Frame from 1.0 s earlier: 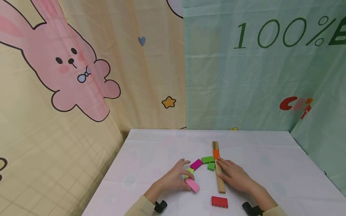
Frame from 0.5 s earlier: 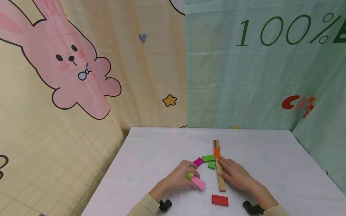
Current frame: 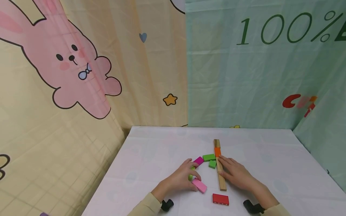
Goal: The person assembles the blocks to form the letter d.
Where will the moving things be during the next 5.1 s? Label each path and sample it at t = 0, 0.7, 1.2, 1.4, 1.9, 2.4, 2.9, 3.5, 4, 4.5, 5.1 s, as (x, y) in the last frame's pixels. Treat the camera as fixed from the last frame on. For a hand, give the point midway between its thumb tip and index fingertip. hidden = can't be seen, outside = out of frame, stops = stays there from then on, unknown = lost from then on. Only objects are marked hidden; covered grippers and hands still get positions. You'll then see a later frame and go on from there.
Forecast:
pink rectangular block: (200, 185) (200, 185) (198, 185) (196, 186) (195, 186) (195, 187) (196, 188) (195, 191) stops
left hand: (199, 187) (198, 186) (196, 187) (195, 187) (193, 187) (193, 187) (196, 186) (206, 187) (214, 195) (215, 199) (218, 202)

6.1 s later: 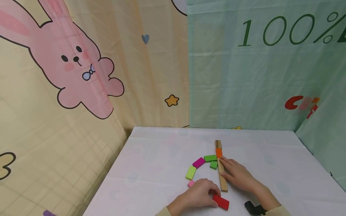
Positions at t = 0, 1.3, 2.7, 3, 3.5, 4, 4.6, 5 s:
red rectangular block: (221, 202) (214, 183) (210, 182) (211, 186) (212, 190) (211, 192) stops
left hand: (220, 203) (214, 182) (209, 182) (210, 185) (212, 189) (212, 191) (210, 193) (210, 194)

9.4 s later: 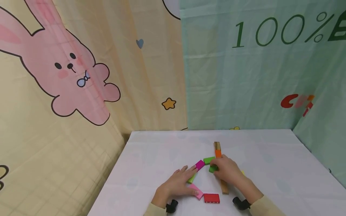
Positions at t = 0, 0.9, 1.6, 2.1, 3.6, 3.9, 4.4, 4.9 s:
small green square block: (213, 169) (213, 172) (215, 174) (217, 174) (223, 196) stops
right hand: (210, 171) (209, 176) (212, 177) (215, 177) (221, 200) (221, 203) (219, 202) (217, 203)

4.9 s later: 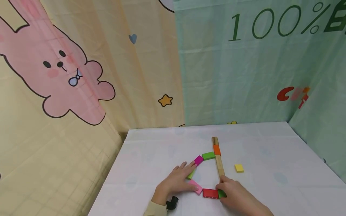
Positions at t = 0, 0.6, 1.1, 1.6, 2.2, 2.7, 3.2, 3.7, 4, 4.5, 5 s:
right hand: (217, 199) (214, 200) (213, 202) (212, 202) (212, 194) (224, 175) (233, 171) (237, 171) stops

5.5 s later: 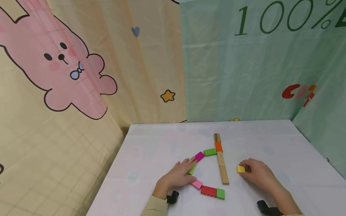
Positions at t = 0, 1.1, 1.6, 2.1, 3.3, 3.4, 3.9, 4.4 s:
small yellow square block: (241, 169) (239, 172) (237, 173) (236, 173) (229, 183) (229, 185) (228, 189) (228, 189)
right hand: (239, 173) (239, 175) (237, 177) (236, 177) (229, 186) (229, 188) (228, 191) (222, 192)

